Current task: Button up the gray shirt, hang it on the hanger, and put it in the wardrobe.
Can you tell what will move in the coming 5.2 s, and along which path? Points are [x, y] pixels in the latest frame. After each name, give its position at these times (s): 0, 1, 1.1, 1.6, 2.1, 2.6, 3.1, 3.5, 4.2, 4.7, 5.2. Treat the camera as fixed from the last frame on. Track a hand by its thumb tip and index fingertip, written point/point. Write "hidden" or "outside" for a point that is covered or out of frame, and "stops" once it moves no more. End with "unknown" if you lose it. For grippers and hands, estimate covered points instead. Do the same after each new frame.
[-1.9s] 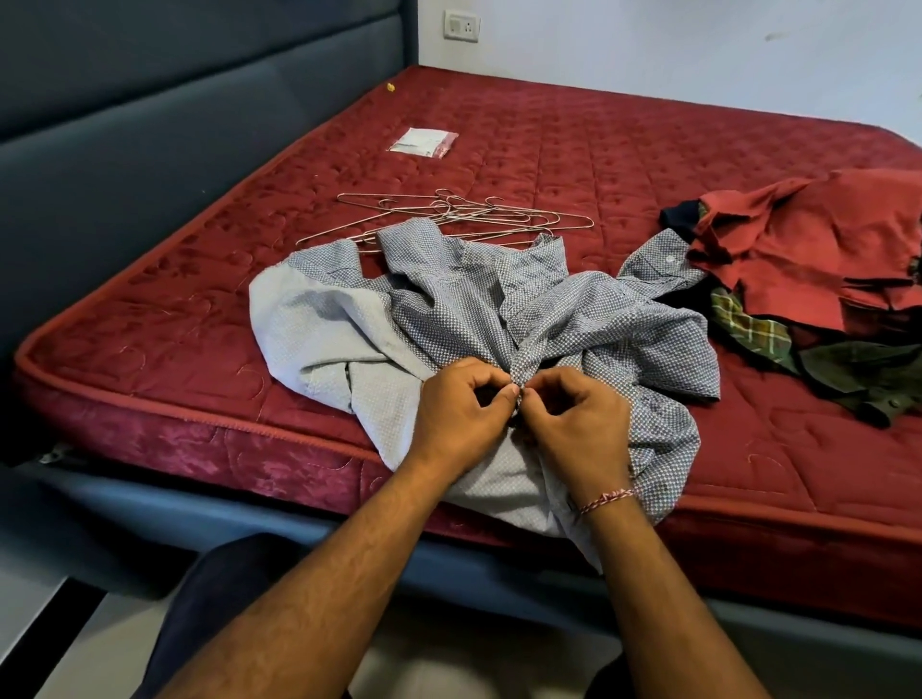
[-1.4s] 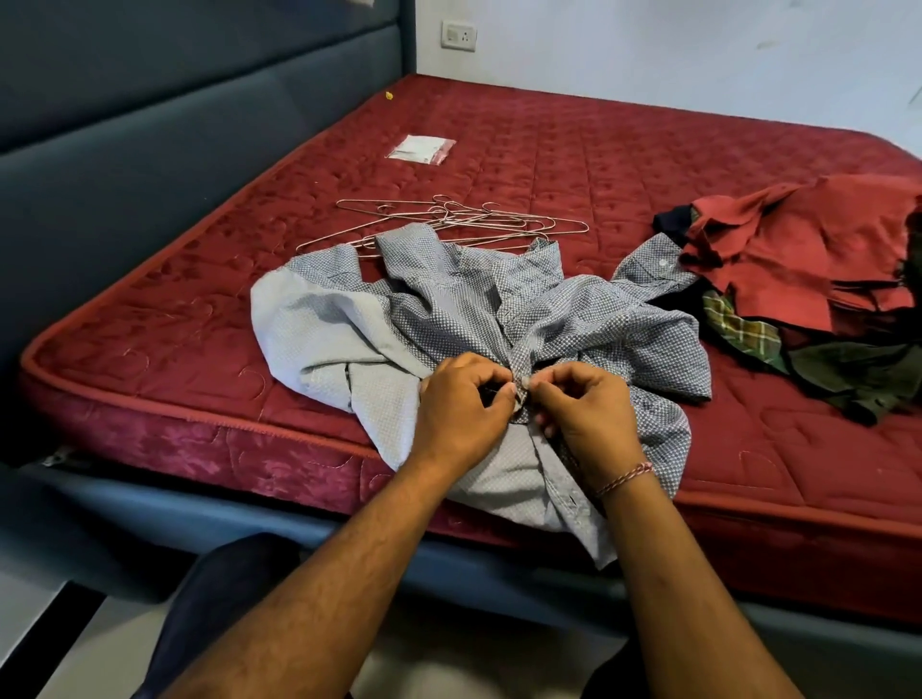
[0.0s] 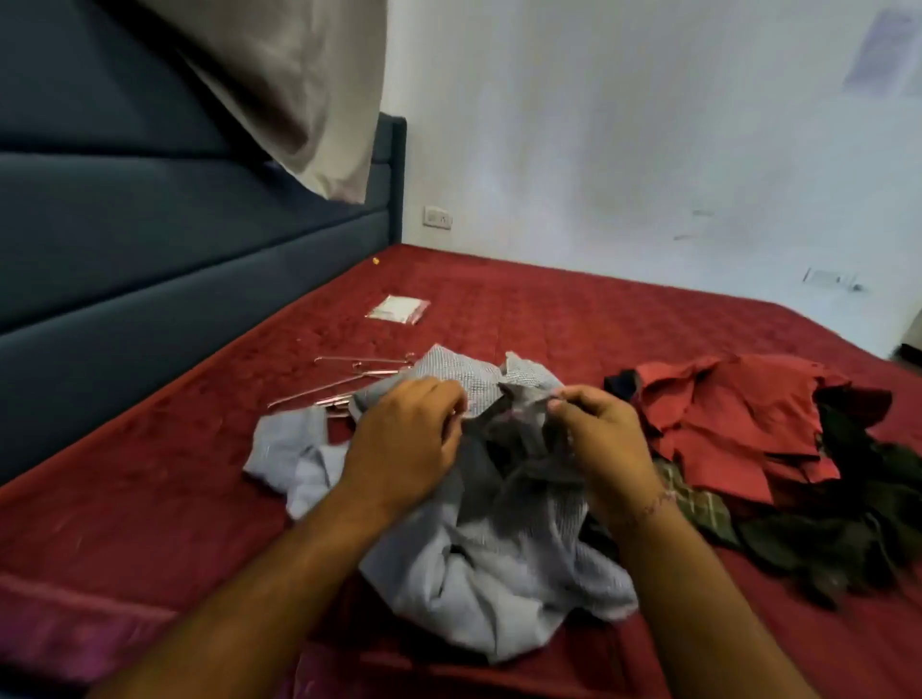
gray checked shirt: [490, 512] [472, 539] [503, 500] [475, 504] [470, 521] [466, 515] [462, 514] [461, 516] [462, 517] [463, 520] [470, 522]
left hand: [450, 433]/[452, 426] [435, 411]/[433, 420] [451, 334]/[448, 343] [470, 547]/[469, 551] [479, 560]/[475, 565] [479, 558]/[474, 566] [483, 568]/[473, 579] [476, 573]/[469, 587] [476, 565]/[472, 578] [483, 572]/[481, 579] [449, 584]/[453, 551]
right hand: [549, 421]/[542, 425] [571, 435]/[562, 442] [605, 347]/[601, 351] [507, 564]/[506, 572] [492, 573]/[495, 566] [494, 572]/[492, 566] [489, 578]/[491, 579] [479, 578]/[488, 577] [485, 572]/[490, 576] [494, 577]/[498, 582] [480, 609]/[525, 606]

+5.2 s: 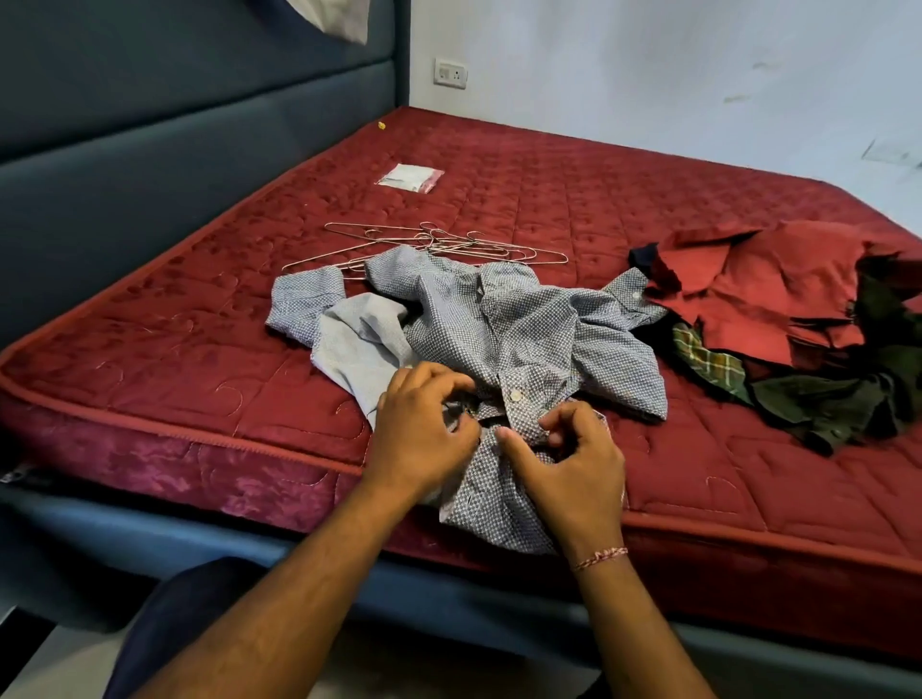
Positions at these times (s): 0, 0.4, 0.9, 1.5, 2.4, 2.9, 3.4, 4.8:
gray checked shirt: [493, 360] [494, 367] [529, 363] [503, 310] [500, 341] [496, 350] stops
left hand: [471, 414]/[475, 389] [489, 405]/[486, 400] [432, 255]/[440, 252] [505, 336]/[515, 328] [515, 406]/[517, 409] [527, 435]/[516, 442] [526, 447]/[520, 455] [517, 446]/[514, 450]
right hand: [502, 432]/[544, 430] [563, 419]/[563, 399] [683, 288]/[685, 303] [598, 378]/[615, 380] [551, 436]/[556, 434] [547, 456]/[556, 415] [539, 449]/[559, 413] [532, 448]/[563, 421]

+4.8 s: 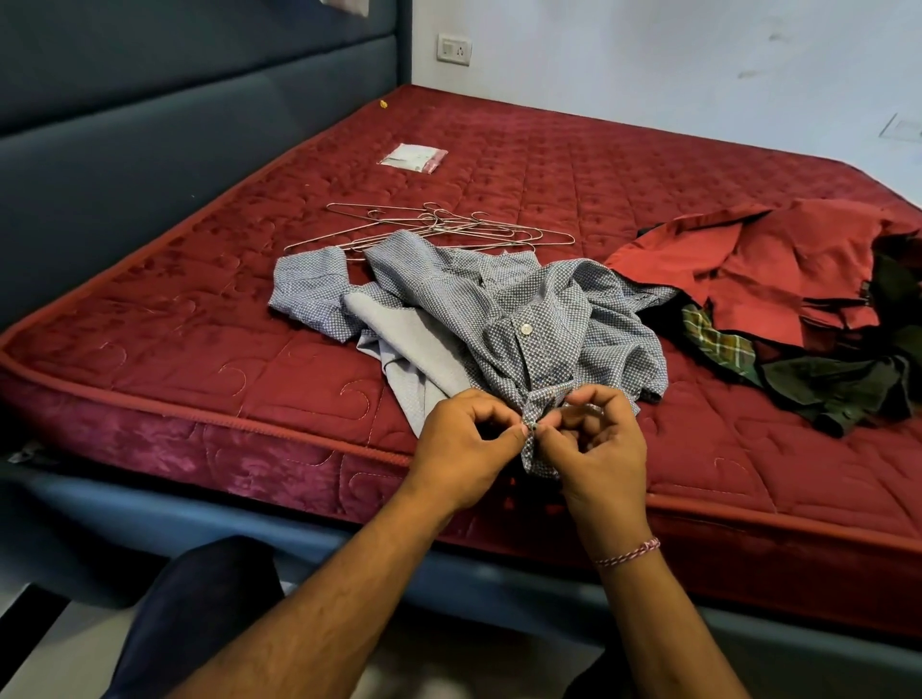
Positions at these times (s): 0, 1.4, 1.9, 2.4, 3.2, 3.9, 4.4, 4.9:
gray checked shirt: [497, 331] [521, 325] [554, 237] [514, 347] [505, 364] [484, 385] stops
left hand: [525, 427]/[522, 431] [517, 218]/[509, 217] [538, 5]/outside [467, 415]/[467, 394] [481, 445]/[474, 450] [482, 512]/[476, 510] stops
right hand: [540, 429]/[572, 402] [694, 250]/[688, 240] [784, 43]/[778, 32] [654, 443]/[648, 414] [547, 488]/[554, 500] [490, 524]/[493, 526] [492, 521]/[494, 519] [491, 522]/[493, 518]

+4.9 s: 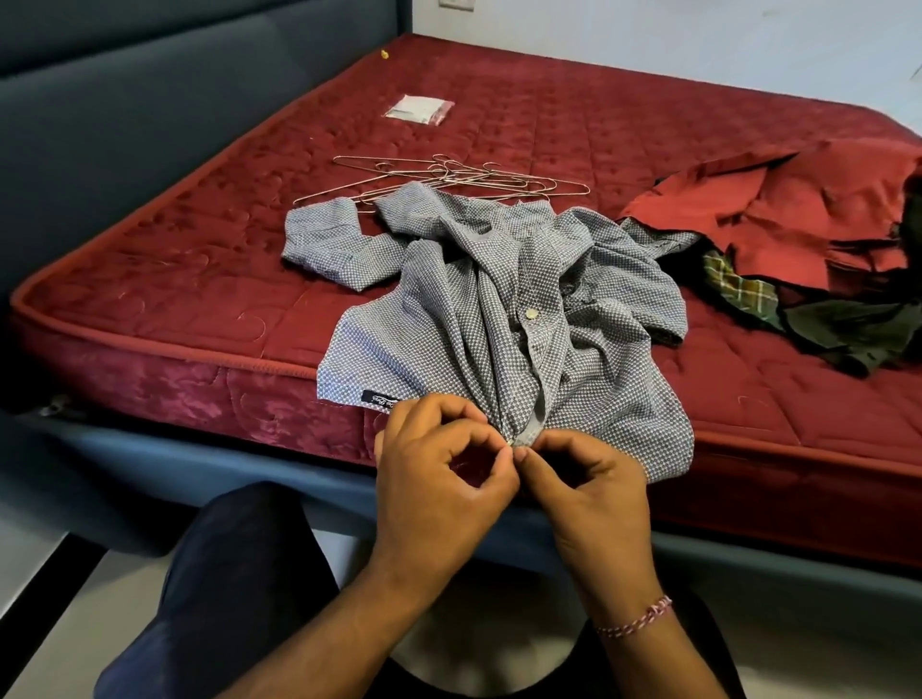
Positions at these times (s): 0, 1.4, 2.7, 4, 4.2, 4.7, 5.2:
gray checked shirt: [511, 321] [507, 319] [510, 321] [544, 291] [550, 275] [542, 262] [535, 296]
left hand: [508, 447]/[501, 447] [496, 419]/[504, 427] [510, 421]/[511, 423] [444, 317]/[468, 308] [499, 156]/[527, 155] [493, 335]/[501, 315] [530, 411]/[527, 410]
right hand: [517, 455]/[519, 450] [510, 437]/[523, 423] [525, 422]/[534, 425] [702, 352]/[696, 347] [684, 199]/[683, 203] [578, 356]/[587, 370] [549, 424]/[550, 412]

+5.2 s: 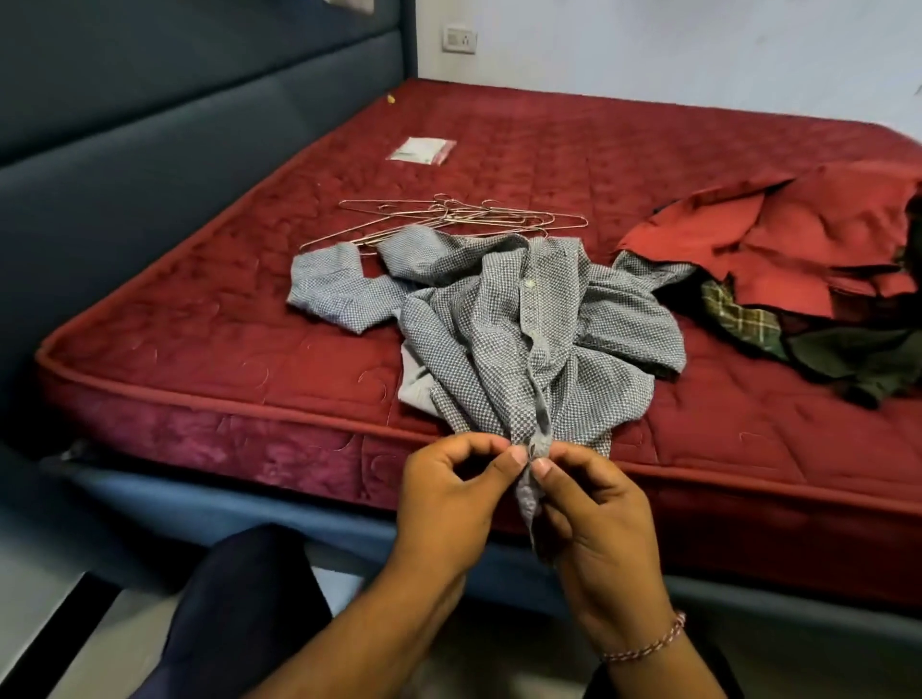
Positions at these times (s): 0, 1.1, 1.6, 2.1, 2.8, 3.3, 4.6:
gray checked shirt: [519, 343] [512, 340] [513, 340] [512, 341] [511, 340] [510, 340] [522, 417]
left hand: [519, 456]/[515, 455] [503, 446]/[498, 447] [490, 446]/[497, 443] [491, 442]/[498, 441] [493, 447]/[498, 444] [499, 448]/[502, 447] [537, 372]/[543, 352]
right hand: [534, 471]/[536, 458] [518, 458]/[518, 452] [508, 448]/[512, 449] [501, 451]/[510, 445] [513, 443]/[516, 448] [512, 461]/[516, 460] [551, 362]/[545, 362]

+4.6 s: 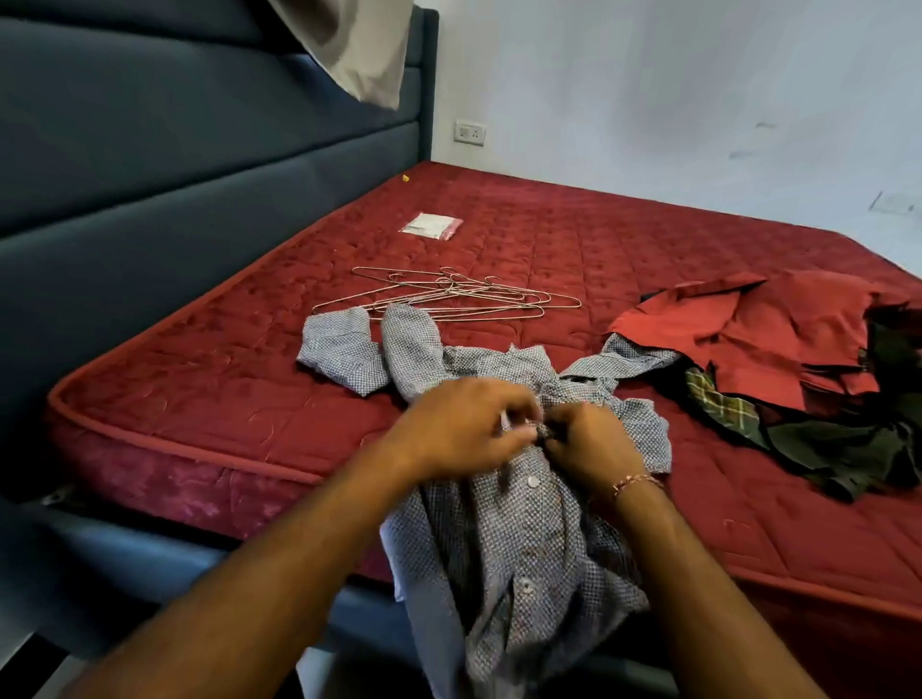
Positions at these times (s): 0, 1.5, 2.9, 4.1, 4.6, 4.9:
gray checked shirt: [519, 490] [507, 496] [502, 493] [493, 487] [486, 469] [479, 458]
left hand: [537, 449]/[542, 429] [507, 376]/[504, 382] [465, 354]/[484, 351] [454, 356]/[469, 353] [415, 308]/[418, 297] [390, 294]/[393, 294]
right hand: [548, 436]/[542, 436] [530, 399]/[527, 387] [549, 383]/[560, 389] [549, 384]/[546, 356] [548, 406]/[532, 368] [535, 412]/[530, 372]

